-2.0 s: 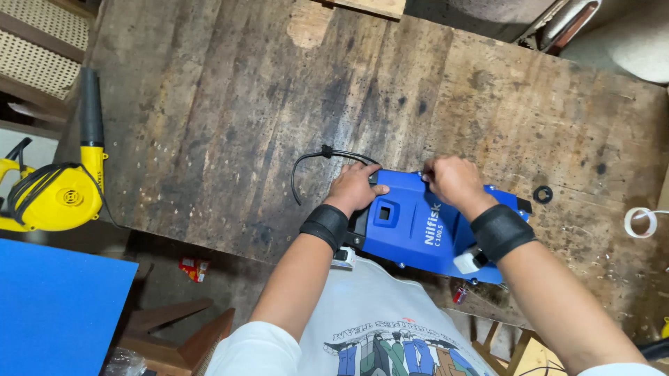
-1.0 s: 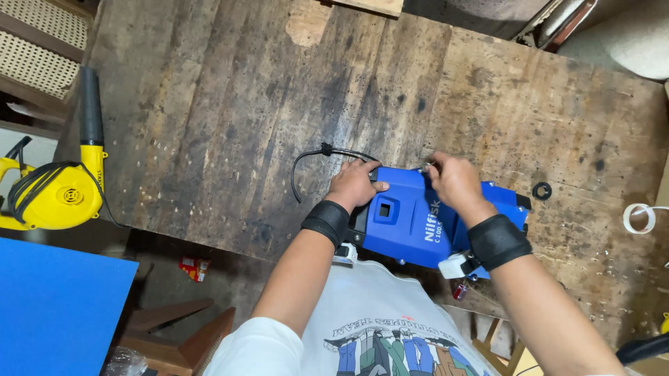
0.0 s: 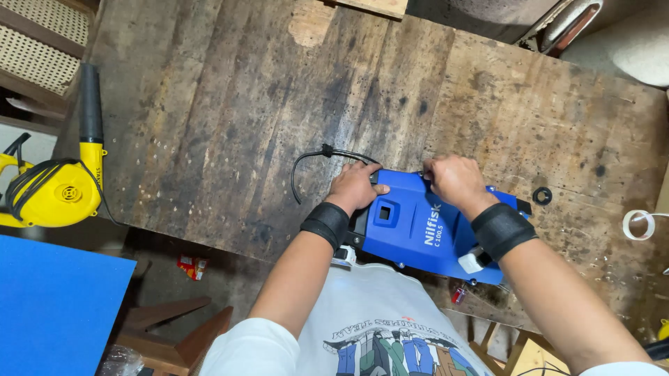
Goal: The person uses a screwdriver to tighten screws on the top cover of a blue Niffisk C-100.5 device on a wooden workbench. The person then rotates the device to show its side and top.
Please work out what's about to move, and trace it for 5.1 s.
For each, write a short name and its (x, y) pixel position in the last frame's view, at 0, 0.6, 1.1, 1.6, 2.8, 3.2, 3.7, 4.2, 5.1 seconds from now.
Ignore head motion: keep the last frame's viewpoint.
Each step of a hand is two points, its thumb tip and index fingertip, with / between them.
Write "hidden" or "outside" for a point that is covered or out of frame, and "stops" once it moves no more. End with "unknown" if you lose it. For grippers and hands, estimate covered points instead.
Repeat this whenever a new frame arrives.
small metal hex key screwdriver: (425, 174) (425, 173) (446, 178) (470, 184) (424, 176) (422, 175) (418, 174) stops
left hand: (389, 191)/(379, 165) (390, 189)/(380, 165) (391, 192)/(380, 166) (391, 193)/(380, 166) (395, 199)/(395, 172) (395, 199)/(395, 173) (395, 202)/(394, 172) (395, 200)/(394, 171) (389, 211)/(392, 171)
right hand: (429, 179)/(432, 175) (420, 174)/(434, 172) (421, 176)/(430, 174) (463, 183)/(469, 184) (428, 181)/(425, 173) (429, 181)/(425, 175) (433, 180)/(418, 172) (426, 176)/(411, 172) (421, 179)/(417, 170)

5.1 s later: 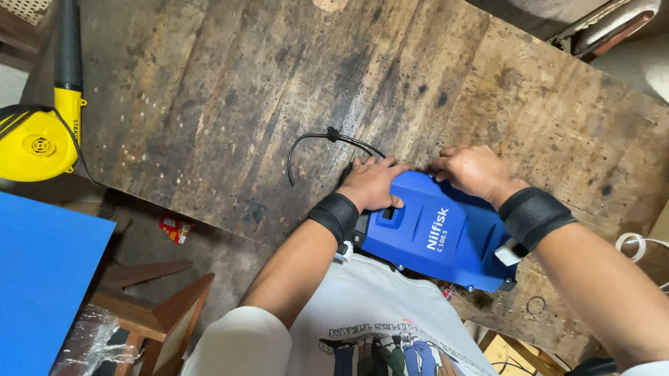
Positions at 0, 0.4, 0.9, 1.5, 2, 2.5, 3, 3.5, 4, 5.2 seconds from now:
small metal hex key screwdriver: (432, 171) (438, 176) (437, 177) (464, 180) (451, 185) (442, 177) hidden hidden hidden hidden
right hand: (440, 181)/(436, 170) (437, 178)/(445, 174) (436, 176)/(446, 177) (463, 181)/(467, 174) (455, 191)/(459, 184) (448, 187)/(447, 177) (455, 190)/(440, 177) (455, 179)/(432, 174) (449, 182)/(438, 169) (465, 183)/(465, 173)

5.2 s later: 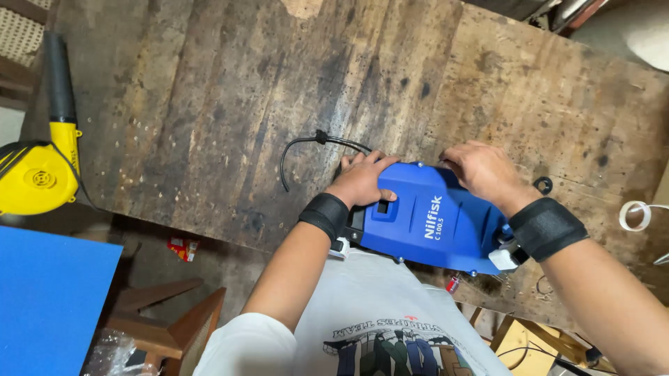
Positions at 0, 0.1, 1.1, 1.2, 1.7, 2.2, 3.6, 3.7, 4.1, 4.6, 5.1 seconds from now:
small metal hex key screwdriver: hidden hidden hidden hidden hidden (425, 166) (422, 164) (423, 164) (459, 167) (539, 199) (547, 191)
left hand: (394, 201)/(398, 160) (394, 201)/(396, 160) (392, 201)/(396, 159) (391, 201)/(396, 160) (392, 201)/(395, 160) (396, 199)/(396, 158) (396, 197)/(397, 156) (397, 198)/(397, 155) (396, 199)/(397, 158) (462, 208)/(464, 156) (474, 213)/(470, 158)
right hand: (445, 166)/(445, 157) (439, 168)/(438, 160) (430, 169)/(413, 163) (430, 169)/(412, 165) (433, 169)/(423, 161) (424, 166)/(434, 163) (422, 164)/(436, 169) (422, 162)/(435, 165) (457, 172)/(463, 173) (540, 204)/(542, 198) (547, 193)/(547, 186)

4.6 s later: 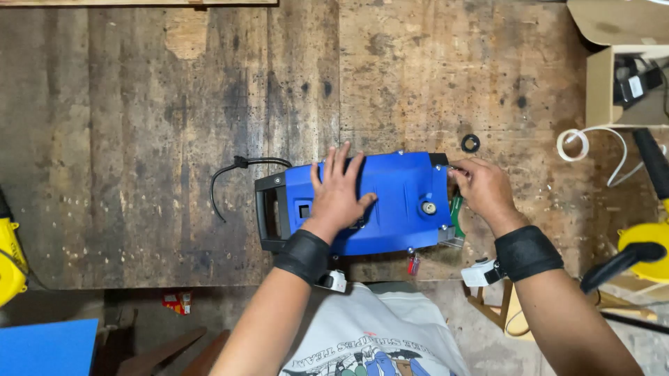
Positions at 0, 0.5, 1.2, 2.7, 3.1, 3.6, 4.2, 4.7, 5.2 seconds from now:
small metal hex key screwdriver: (451, 168) (455, 158) (441, 152) (403, 142) (403, 145) (402, 144) (414, 138) (427, 132) (442, 160)
left hand: (375, 199)/(360, 151) (392, 200)/(371, 149) (391, 200)/(372, 150) (381, 198)/(364, 147) (378, 195)/(361, 147) (378, 194)/(360, 146) (381, 196)/(363, 148) stops
right hand: (452, 172)/(455, 166) (455, 160)/(455, 153) (439, 155)/(440, 148) (407, 144)/(406, 139) (401, 145)/(410, 144) (401, 143)/(413, 143) (407, 147)/(417, 151) (422, 137)/(426, 131) (443, 163)/(443, 157)

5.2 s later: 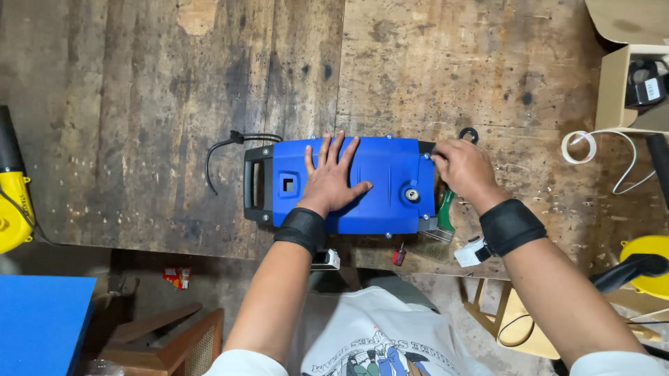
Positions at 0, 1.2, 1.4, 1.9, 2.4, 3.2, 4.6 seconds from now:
blue Nilfisk pressure washer: (343, 186) (343, 186) (343, 186) (343, 186) (343, 186) (343, 186) (359, 164)
small metal hex key screwdriver: (433, 155) (438, 162) (442, 184) (452, 240) (454, 247) hidden hidden
green-handled paintbrush: (443, 215) (443, 215) (443, 215) (443, 215) (443, 215) (490, 200) (486, 206)
left hand: (370, 188)/(355, 137) (374, 197)/(358, 144) (351, 184)/(347, 154) (234, 201)/(229, 186) (230, 220)/(226, 207) (234, 248)/(222, 236) (272, 159)/(256, 151)
right hand: (433, 158)/(435, 152) (436, 161)/(445, 165) (457, 169)/(462, 168) (455, 243)/(461, 241) (455, 249)/(455, 241) (486, 224)/(520, 209) (428, 202)/(438, 189)

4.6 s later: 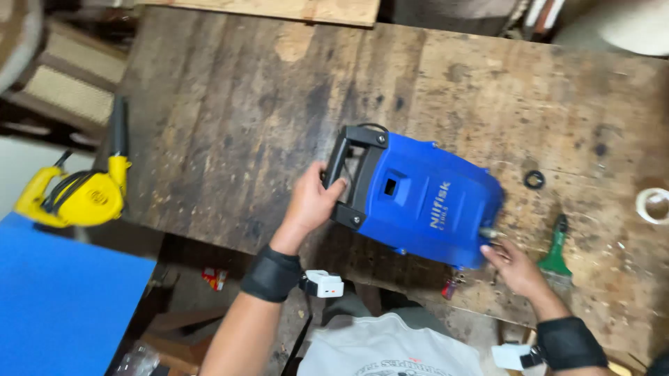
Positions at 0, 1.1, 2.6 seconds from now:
blue Nilfisk pressure washer: (420, 198) (369, 161) (365, 153)
black power cord: (371, 125) (371, 125) (447, 98)
left hand: (343, 180)/(330, 173) (351, 148)/(355, 105) (354, 131)/(336, 100)
right hand: (491, 249)/(503, 238) (473, 209)/(479, 199) (450, 144)/(444, 137)

